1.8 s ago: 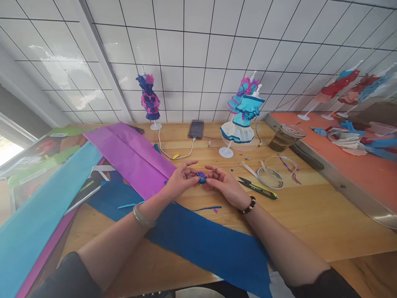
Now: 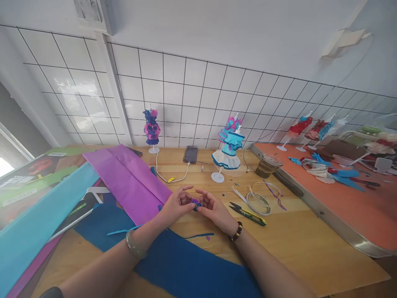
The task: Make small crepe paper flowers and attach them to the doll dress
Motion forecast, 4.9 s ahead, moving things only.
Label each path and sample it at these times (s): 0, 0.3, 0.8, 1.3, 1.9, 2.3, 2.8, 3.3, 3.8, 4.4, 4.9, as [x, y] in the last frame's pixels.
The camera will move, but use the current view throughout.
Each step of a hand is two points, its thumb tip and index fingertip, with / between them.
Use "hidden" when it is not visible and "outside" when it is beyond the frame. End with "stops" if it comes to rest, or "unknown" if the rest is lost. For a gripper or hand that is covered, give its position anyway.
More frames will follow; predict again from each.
small blue and pink crepe paper flower: [195, 204] [195, 203] [195, 203] [195, 201] [194, 200] [195, 200] [194, 199] [204, 188] [226, 174] [249, 135] [245, 131]
left hand: [195, 203]/[193, 187] [195, 203]/[193, 187] [196, 203]/[194, 187] [194, 202]/[192, 185] [195, 201]/[192, 186] [195, 201]/[193, 186] [194, 200]/[192, 185] [188, 189]/[190, 184] [187, 185]/[190, 183] [214, 146]/[206, 141] [238, 133]/[234, 122]
right hand: [197, 208]/[196, 191] [196, 207]/[195, 192] [196, 207]/[196, 191] [197, 206]/[195, 190] [196, 205]/[195, 190] [196, 203]/[195, 190] [198, 202]/[195, 190] [208, 190]/[206, 184] [231, 177]/[233, 170] [255, 136]/[260, 130] [251, 133]/[255, 128]

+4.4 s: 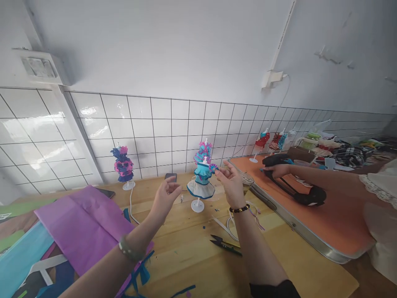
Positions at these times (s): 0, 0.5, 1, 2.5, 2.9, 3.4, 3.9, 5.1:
left hand: [182, 186]/[176, 178] [205, 166]/[201, 154] [206, 168]/[202, 156] [207, 169]/[202, 157] stops
right hand: [218, 171]/[223, 161] [215, 167]/[219, 159] [214, 167]/[217, 162] [216, 167]/[216, 167] stops

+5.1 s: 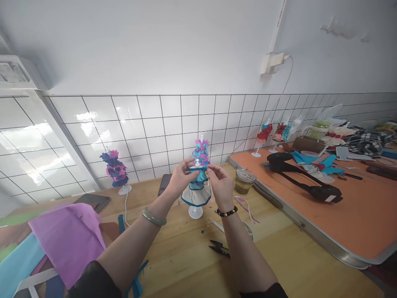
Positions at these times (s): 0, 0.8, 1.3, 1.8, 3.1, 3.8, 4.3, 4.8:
small blue and pink crepe paper flower: [205, 166] [207, 167] [205, 168] [201, 171] [195, 175] [199, 175] stops
left hand: [200, 172]/[196, 160] [198, 171]/[196, 160] [197, 170]/[188, 155] [198, 171]/[193, 158] [195, 175]/[192, 160] [195, 174]/[195, 161] stops
right hand: [209, 169]/[207, 166] [213, 168]/[211, 170] [210, 169]/[209, 171] [206, 172]/[204, 173] [201, 176]/[198, 176] [202, 177]/[202, 164] [206, 172]/[208, 163] [208, 172]/[208, 162]

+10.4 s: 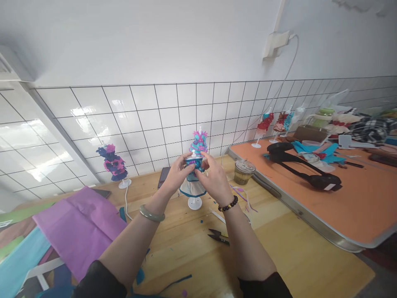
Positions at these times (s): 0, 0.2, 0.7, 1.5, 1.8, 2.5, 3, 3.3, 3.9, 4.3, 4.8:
left hand: [194, 165]/[193, 153] [194, 165]/[193, 153] [195, 165]/[193, 154] [195, 166]/[194, 154] [194, 166]/[194, 154] [197, 168]/[194, 153] [201, 171]/[198, 155] [201, 171]/[199, 155] [199, 170]/[196, 155] stops
right hand: [198, 171]/[200, 153] [201, 171]/[201, 152] [201, 171]/[201, 152] [200, 167]/[196, 165] [200, 167]/[196, 166] [207, 164]/[204, 156] [209, 164]/[205, 154] [206, 166]/[201, 154] [206, 165]/[206, 152] stops

